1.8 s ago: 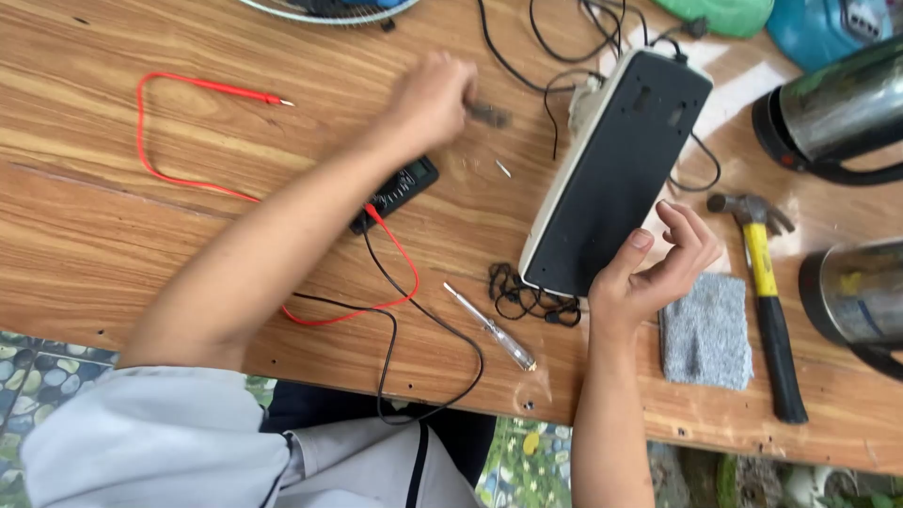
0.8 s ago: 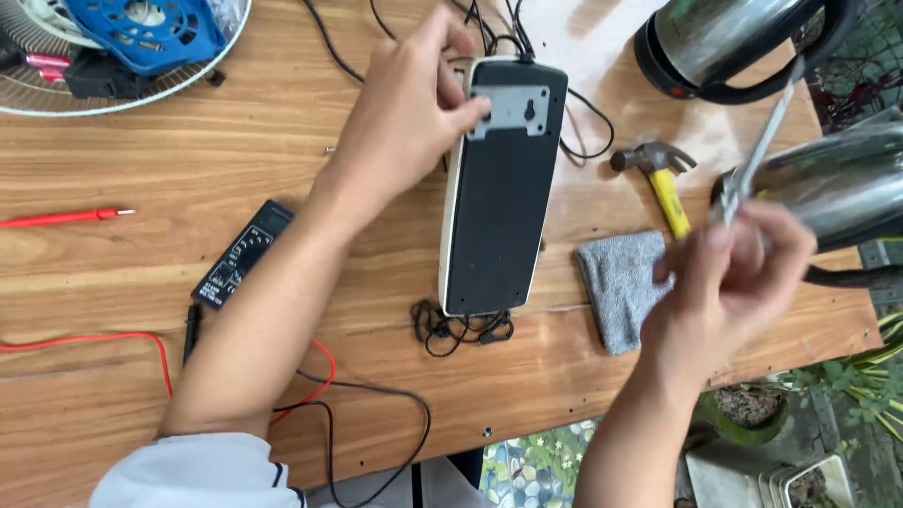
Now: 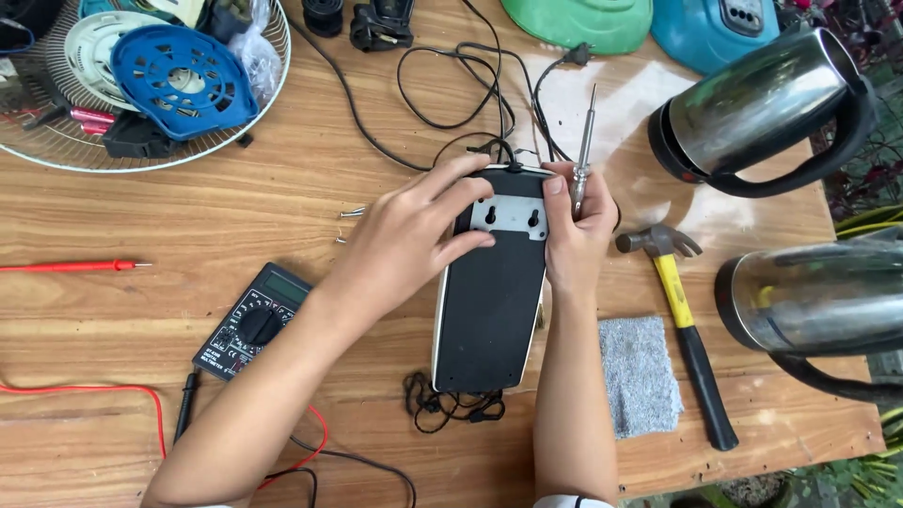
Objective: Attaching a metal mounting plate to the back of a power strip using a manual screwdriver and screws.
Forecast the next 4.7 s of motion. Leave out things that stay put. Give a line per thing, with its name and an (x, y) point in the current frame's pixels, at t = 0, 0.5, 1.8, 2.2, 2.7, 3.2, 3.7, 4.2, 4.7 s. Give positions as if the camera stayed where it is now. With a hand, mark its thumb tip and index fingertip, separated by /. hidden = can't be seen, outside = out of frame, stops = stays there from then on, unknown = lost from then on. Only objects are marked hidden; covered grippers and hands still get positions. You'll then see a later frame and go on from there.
small silver screw: (358, 210) hidden (368, 206) (460, 211) (466, 208) (472, 205) stops
left hand: (491, 240)/(483, 196) (471, 242)/(469, 205) (342, 231)/(349, 222) (462, 214)/(453, 213) (455, 204)/(473, 212) (485, 224)/(468, 211) (477, 227)/(471, 199) (354, 215)/(347, 201) (376, 163)/(381, 132)
right hand: (556, 176)/(546, 172) (544, 176)/(544, 178) (543, 177)/(552, 173) (542, 176)/(547, 175) (539, 177)/(557, 193) (537, 178)/(546, 176) (546, 177)/(557, 194) stops

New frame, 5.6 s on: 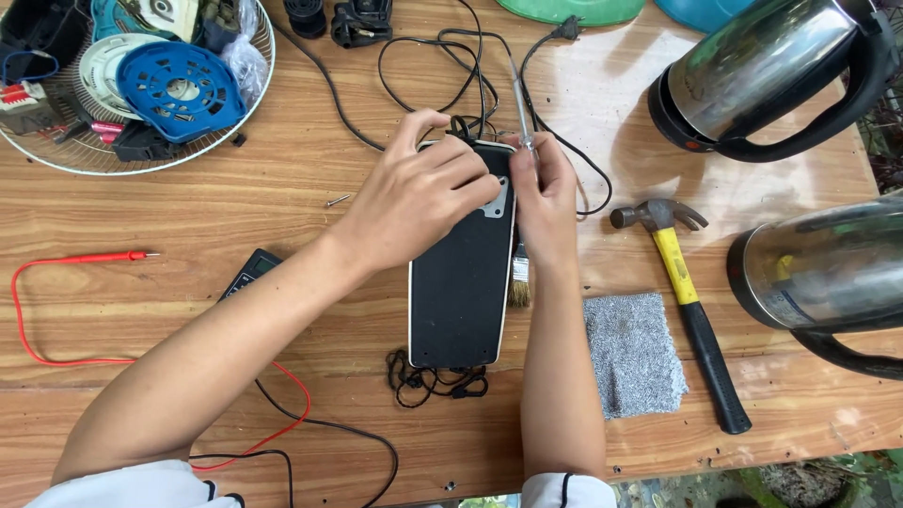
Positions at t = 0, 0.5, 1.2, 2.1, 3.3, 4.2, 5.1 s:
metal mounting plate: (494, 199) (483, 194) (491, 195) (483, 200) (468, 190) stops
clear-handled screwdriver: (523, 120) (513, 150) (516, 150) (531, 172) (519, 154) stops
small silver screw: (336, 200) (336, 200) (336, 200) hidden (383, 196) hidden (420, 215)
left hand: (479, 166)/(480, 192) (478, 172)/(477, 185) (488, 175)/(493, 184) (470, 180)/(516, 184) (361, 208)/(363, 205) (409, 229)/(404, 242) (440, 267)/(393, 125)
right hand: (520, 147)/(508, 146) (485, 196)/(503, 183) (490, 192)/(514, 189) (496, 195)/(504, 151) (500, 203)/(512, 187) (482, 199)/(503, 184) (484, 204)/(503, 188)

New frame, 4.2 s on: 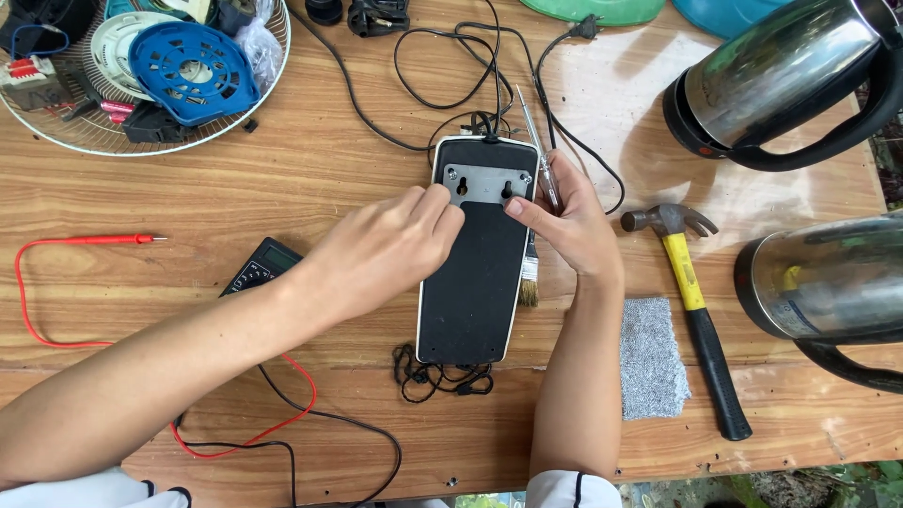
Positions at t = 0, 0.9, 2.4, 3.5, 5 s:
black and white power strip: (476, 253) (472, 255) (449, 264) stops
metal mounting plate: (485, 185) (483, 188) (432, 199) (434, 202) (425, 195)
clear-handled screwdriver: (540, 152) (540, 152) (511, 224) (490, 223) (435, 194)
small silver screw: (451, 172) (451, 172) (386, 187) (370, 189) (348, 185)
left hand: (433, 222)/(427, 235) (464, 261)/(424, 116) (458, 215)/(448, 174) stops
right hand: (506, 195)/(527, 181) (508, 199)/(528, 185) (521, 236)/(535, 239) (493, 264)/(534, 236) (524, 198)/(501, 226)

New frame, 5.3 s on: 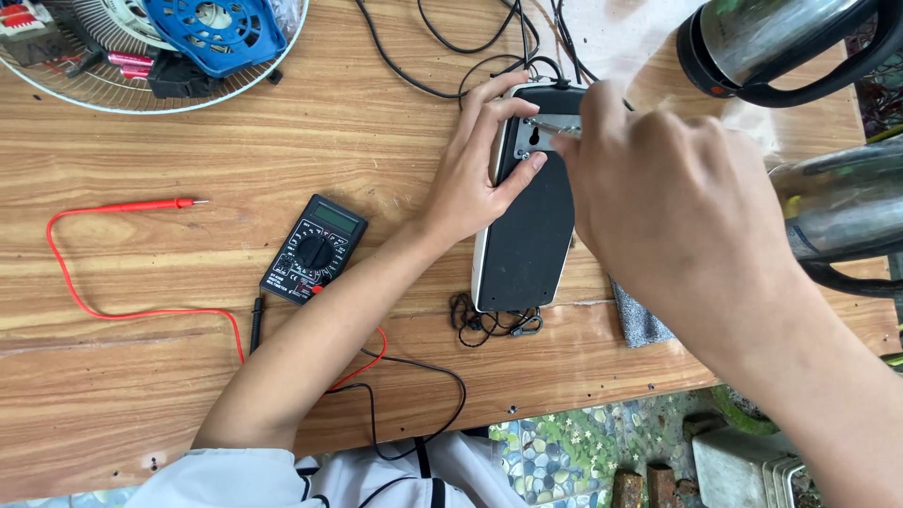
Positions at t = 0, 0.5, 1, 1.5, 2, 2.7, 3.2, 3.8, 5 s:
black and white power strip: (529, 202) (534, 204) (530, 204) (529, 206) (530, 208) (537, 207) (531, 207) (542, 217) (527, 198)
metal mounting plate: (543, 134) (554, 138) (540, 137) (545, 144) (545, 144) (545, 144) (545, 144) (545, 144) (565, 123)
clear-handled screwdriver: (556, 130) (566, 135) (550, 131) (546, 124) (545, 130) (574, 127) (558, 127) (577, 130) (552, 122)
small silver screw: (528, 121) (527, 123) (528, 121) (527, 120) (530, 125) (547, 123) (539, 123) hidden hidden
left hand: (543, 151)/(535, 112) (543, 153)/(535, 112) (546, 153)/(536, 110) (549, 154)/(528, 84) (554, 157)/(535, 85) (573, 155)/(550, 80) (565, 155)/(543, 81) (578, 154)/(571, 126) (552, 117)/(544, 124)
right hand: (555, 137)/(617, 144) (592, 141)/(646, 171) (556, 159)/(606, 142) (621, 147)/(589, 112) (607, 149)/(586, 115) (587, 130)/(632, 172) (600, 131)/(619, 156) (580, 141)/(652, 167) (673, 153)/(624, 158)

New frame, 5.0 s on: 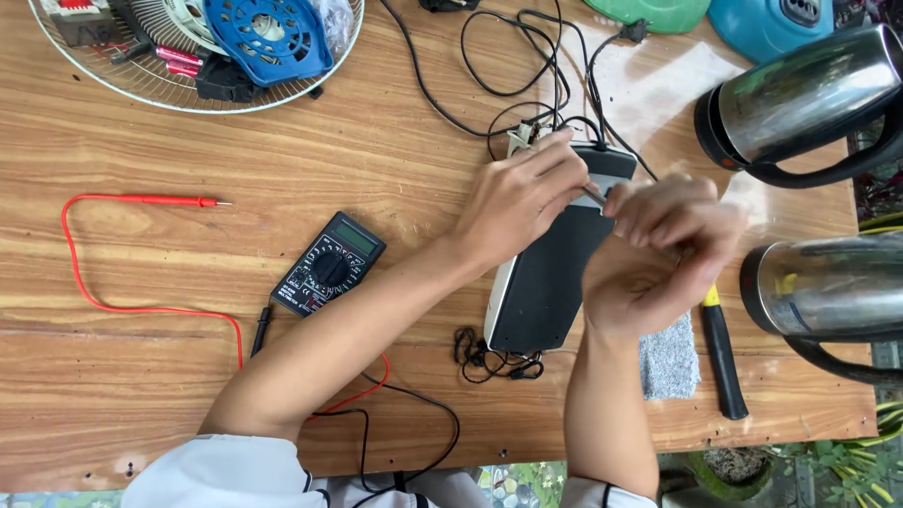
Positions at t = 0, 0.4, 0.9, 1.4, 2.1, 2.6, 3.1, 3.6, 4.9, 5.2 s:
clear-handled screwdriver: (600, 199) (623, 239) (616, 232) (624, 220) (627, 215) (633, 197) (611, 193) (615, 195) hidden hidden
left hand: (585, 182)/(578, 188) (580, 200)/(586, 192) (586, 218)/(594, 149) (560, 249)/(592, 148) (558, 249)/(591, 144) (556, 247)/(594, 144) (563, 246)/(601, 144) (565, 243)/(604, 144) (564, 241)/(605, 142) (558, 248)/(602, 151)
right hand: (718, 251)/(664, 243) (662, 285)/(655, 251) (635, 266)/(678, 272) (638, 252)/(697, 264) (654, 241)/(706, 311) (670, 184)/(733, 280) (618, 207)/(662, 212) (627, 210)/(668, 201) (637, 204)/(630, 212) (611, 187)/(620, 209)

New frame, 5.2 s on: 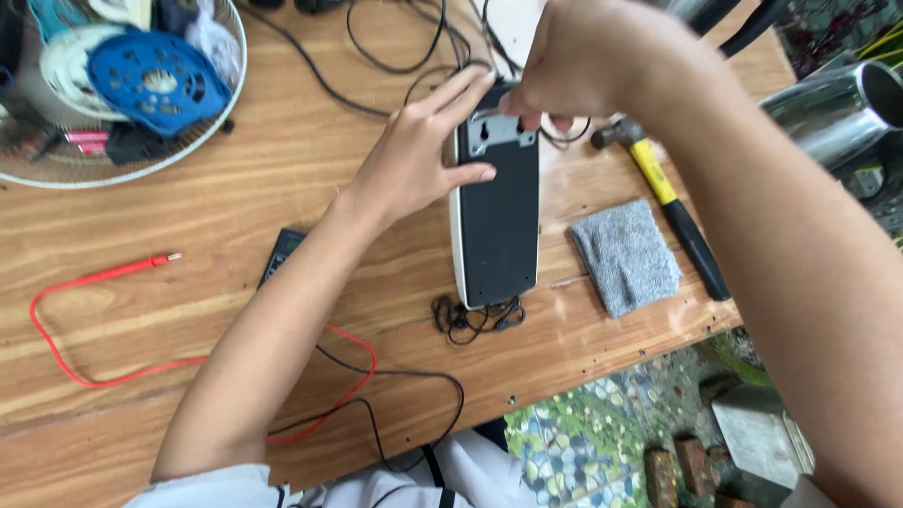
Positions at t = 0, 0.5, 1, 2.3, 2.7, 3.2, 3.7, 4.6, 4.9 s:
small silver screw: (478, 110) (476, 111) (484, 104) (485, 108) (494, 106) (492, 108) (500, 105) stops
left hand: (489, 181)/(490, 74) (490, 172)/(489, 69) (498, 166)/(497, 61) (502, 166)/(496, 65) (512, 161)/(506, 63) (515, 161)/(507, 66) (513, 156)/(508, 61) stops
right hand: (508, 105)/(527, 123) (546, 135)/(549, 156) (537, 119)/(568, 125) (549, 98)/(542, 107) (520, 109)/(561, 102) (560, 78)/(568, 107) (526, 83)/(574, 101) (536, 105)/(579, 102) (539, 103)/(581, 79)

